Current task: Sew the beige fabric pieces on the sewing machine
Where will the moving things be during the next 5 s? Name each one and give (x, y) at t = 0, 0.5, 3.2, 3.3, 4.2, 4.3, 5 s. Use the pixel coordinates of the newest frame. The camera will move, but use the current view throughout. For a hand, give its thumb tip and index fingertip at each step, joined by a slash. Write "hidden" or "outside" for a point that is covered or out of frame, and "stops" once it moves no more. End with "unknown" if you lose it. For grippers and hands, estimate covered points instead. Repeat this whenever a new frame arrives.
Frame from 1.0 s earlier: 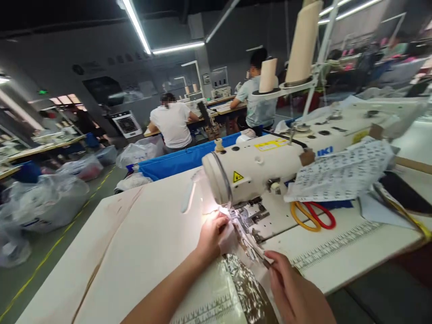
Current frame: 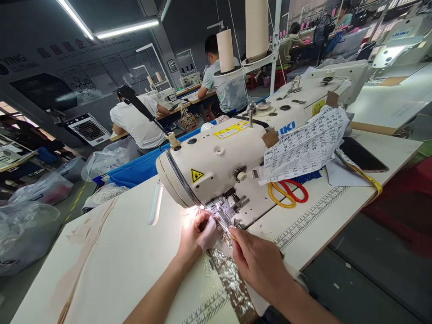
pale beige sheer fabric piece: (212, 235) (213, 232) (238, 252) (237, 252) (234, 266) (234, 266) (226, 262)
slim metal tweezers: (225, 229) (226, 228) hidden hidden (245, 249) (244, 248) (237, 253)
left hand: (213, 217)/(213, 227) (215, 216)/(210, 227) (210, 232)/(220, 225) (208, 234)/(221, 226) (208, 233)/(218, 225) (210, 235)/(221, 229) (211, 233)/(217, 222)

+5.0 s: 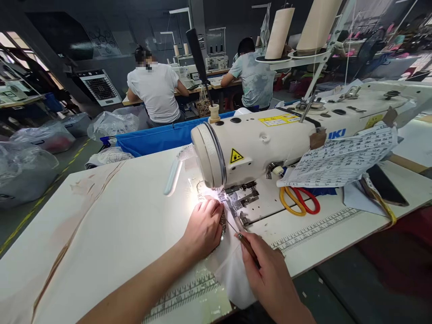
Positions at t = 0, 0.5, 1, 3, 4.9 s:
pale beige sheer fabric piece: (229, 248) (227, 243) (226, 237) (238, 258) (233, 237)
slim metal tweezers: (244, 242) (237, 263) (241, 222) (276, 292) (251, 252)
left hand: (218, 218)/(225, 209) (223, 202)/(220, 210) (224, 201)/(221, 208) (223, 224)/(232, 213) (224, 234)/(227, 217)
right hand: (246, 247)/(235, 238) (244, 271)/(228, 261) (249, 228)/(240, 221) (276, 297)/(261, 278) (257, 260)/(245, 248)

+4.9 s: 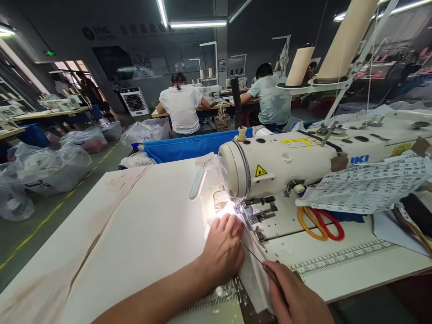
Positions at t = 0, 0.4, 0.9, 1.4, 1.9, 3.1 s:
pale beige sheer fabric piece: (248, 250) (243, 249) (247, 249) (256, 251) (256, 251) (224, 205)
slim metal tweezers: (267, 269) (261, 266) (275, 268) (289, 270) (292, 273) (251, 257)
left hand: (239, 245)/(243, 229) (233, 231)/(240, 221) (244, 250)/(242, 234) (242, 249)/(245, 232) (245, 248)/(247, 231) (238, 234)/(241, 232)

